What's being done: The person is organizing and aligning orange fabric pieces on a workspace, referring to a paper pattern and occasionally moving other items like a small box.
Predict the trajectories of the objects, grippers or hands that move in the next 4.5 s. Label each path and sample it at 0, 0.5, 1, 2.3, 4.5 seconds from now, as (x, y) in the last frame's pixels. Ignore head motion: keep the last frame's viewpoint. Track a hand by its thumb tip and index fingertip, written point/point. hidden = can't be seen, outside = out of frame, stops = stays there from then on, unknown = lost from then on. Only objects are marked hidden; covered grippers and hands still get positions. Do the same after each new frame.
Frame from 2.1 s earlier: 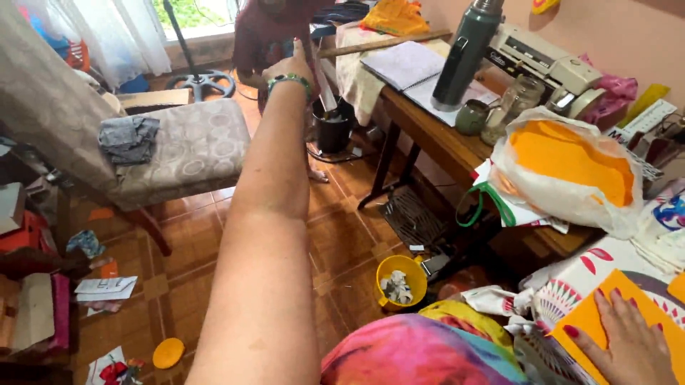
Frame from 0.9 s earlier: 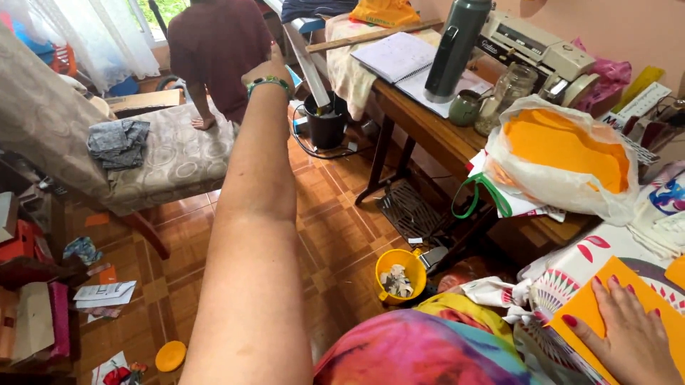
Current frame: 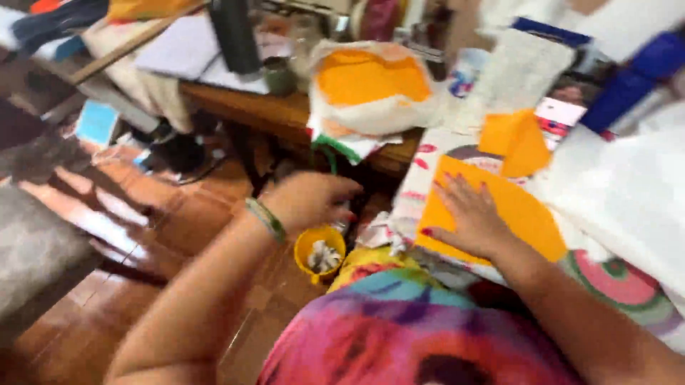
left hand: (351, 208)/(359, 188) (455, 187)/(455, 159) (345, 69)/(341, 67) (362, 67)/(360, 65) (156, 85)/(148, 81)
right hand: (424, 228)/(435, 183) (473, 221)/(472, 189) (469, 245)/(469, 201) (485, 225)/(481, 186) (487, 216)/(472, 191)

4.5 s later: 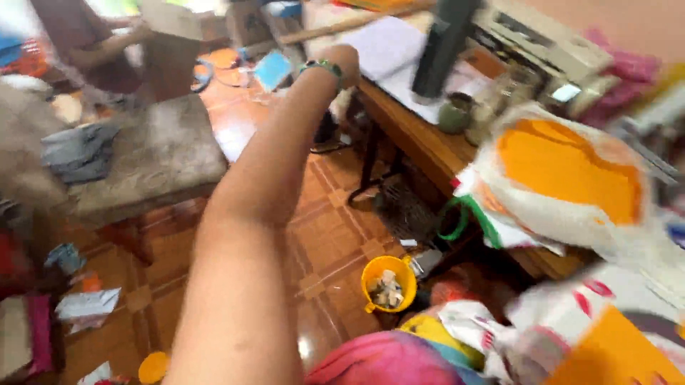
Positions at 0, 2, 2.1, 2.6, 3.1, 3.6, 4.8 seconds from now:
rounded orange fabric piece: hidden (610, 174) (614, 174) outside outside outside outside
left hand: (357, 80)/(351, 73) (572, 125)/(578, 124) (575, 121)/(576, 121) outside outside (639, 344)/(616, 316) outside/(656, 354)
right hand: outside/(630, 360) outside outside outside outside outside outside

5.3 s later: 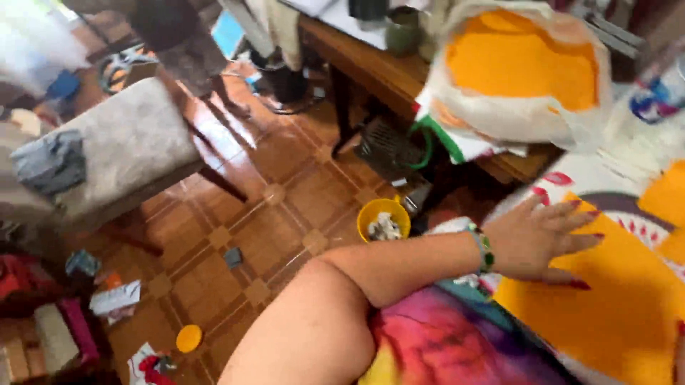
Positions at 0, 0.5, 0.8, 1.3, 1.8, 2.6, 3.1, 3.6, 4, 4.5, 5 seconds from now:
small brown cardboard box: hidden (5, 101) (5, 101) (157, 164) (279, 277) (609, 299) (637, 303) (650, 310) (645, 305) (657, 305) (642, 288)
rounded orange fabric piece: (599, 299) (535, 321) stops
left hand: (576, 283)/(595, 233) (272, 135)/(259, 128) (136, 121)/(140, 134) (217, 121)/(191, 123) (323, 228)/(304, 185) (549, 233)/(566, 211) (547, 290)/(584, 247) (546, 288)/(583, 242) (556, 299)/(595, 244) (569, 280)/(569, 183) (555, 277)/(582, 211)

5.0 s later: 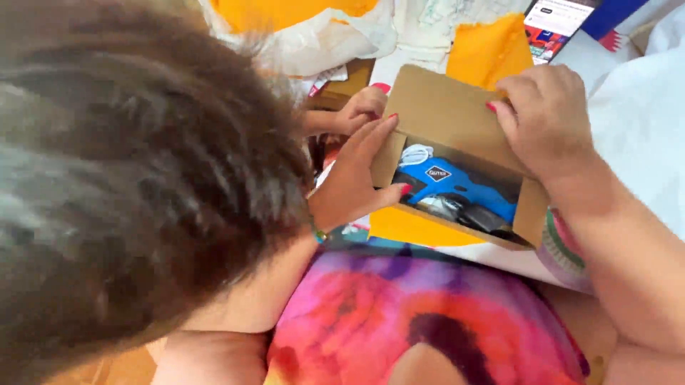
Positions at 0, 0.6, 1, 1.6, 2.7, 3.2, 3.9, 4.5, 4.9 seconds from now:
small brown cardboard box: (460, 166) (475, 137) (467, 130) (464, 133) (465, 162) (466, 156) (468, 154) stops
blue and black electric cutter: (455, 192) (435, 189) (424, 189) (422, 190) outside outside outside (595, 65) (638, 52)
left hand: (404, 189)/(396, 118) (370, 166)/(388, 117) (369, 161)/(379, 120) (368, 160)/(381, 121) (401, 186)/(395, 119) (394, 184)/(391, 117) stops
right hand: (496, 102)/(502, 91) (439, 206)/(423, 166) (428, 209)/(411, 172) (420, 212)/(410, 173) outside unknown

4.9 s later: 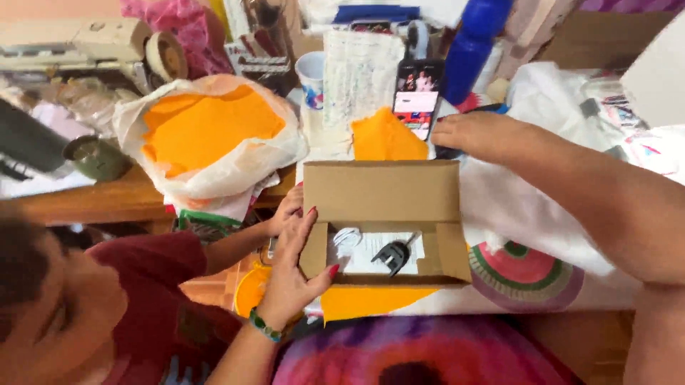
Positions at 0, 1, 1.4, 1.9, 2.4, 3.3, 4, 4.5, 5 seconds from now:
small brown cardboard box: (383, 225) (372, 269) (370, 267) (380, 264) (398, 245) (35, 7) (18, 25) (1, 41) (1, 41)
blue and black electric cutter: (479, 115) (462, 135) stops
left hand: (332, 266)/(313, 213) (322, 273)/(329, 251) (323, 273)/(332, 261) (337, 293)/(306, 217) (310, 278)/(263, 195) (78, 44)/outside (91, 51)/(60, 42) (238, 130)/(234, 140) (213, 143)/(183, 131)
right hand: (451, 145)/(437, 148) (430, 280)/(425, 268) (441, 291)/(425, 265) (450, 277)/(439, 221) (470, 256)/(462, 194) (422, 234)/(411, 212) (421, 239)/(412, 225) (409, 251)/(402, 228) (407, 267)/(390, 230)

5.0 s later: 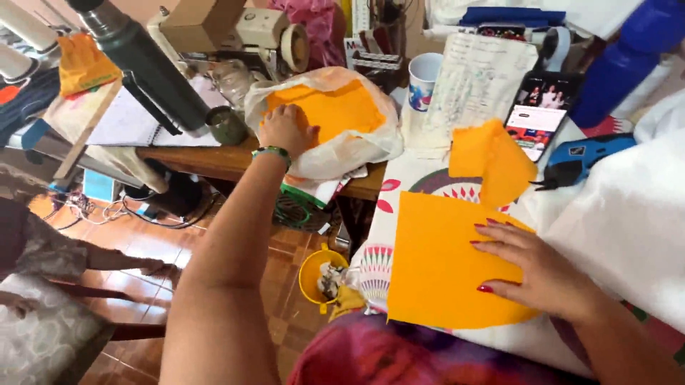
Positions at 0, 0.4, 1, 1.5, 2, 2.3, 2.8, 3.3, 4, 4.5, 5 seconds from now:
rounded orange fabric piece: (334, 110) (334, 110) (334, 110) (334, 110) (334, 110) (334, 110) (310, 117) (382, 152) (457, 279) (465, 279) (465, 279)
small frayed orange fabric piece: (492, 160) (492, 160) (492, 160) (492, 160) (492, 160) (492, 160) (492, 160) (492, 160) (492, 160) (494, 166) (477, 163)
left hand: (317, 126)/(294, 112) (287, 106)/(275, 111) (280, 94)/(276, 101) (399, 305)/(451, 266) (366, 189)/(356, 169) (349, 187)/(349, 187) (294, 131)/(300, 123) (388, 148)/(379, 140) (433, 209)/(431, 205) (488, 143)/(492, 124) (479, 139)/(486, 129)
right hand: (482, 288)/(472, 245) (486, 287)/(473, 245) (485, 287)/(471, 247) (490, 293)/(478, 249) (494, 291)/(480, 248) (494, 290)/(479, 247) (493, 288)/(479, 246) (470, 265)/(479, 199) (491, 263)/(487, 243) (499, 166)/(514, 141) (499, 170)/(497, 150)

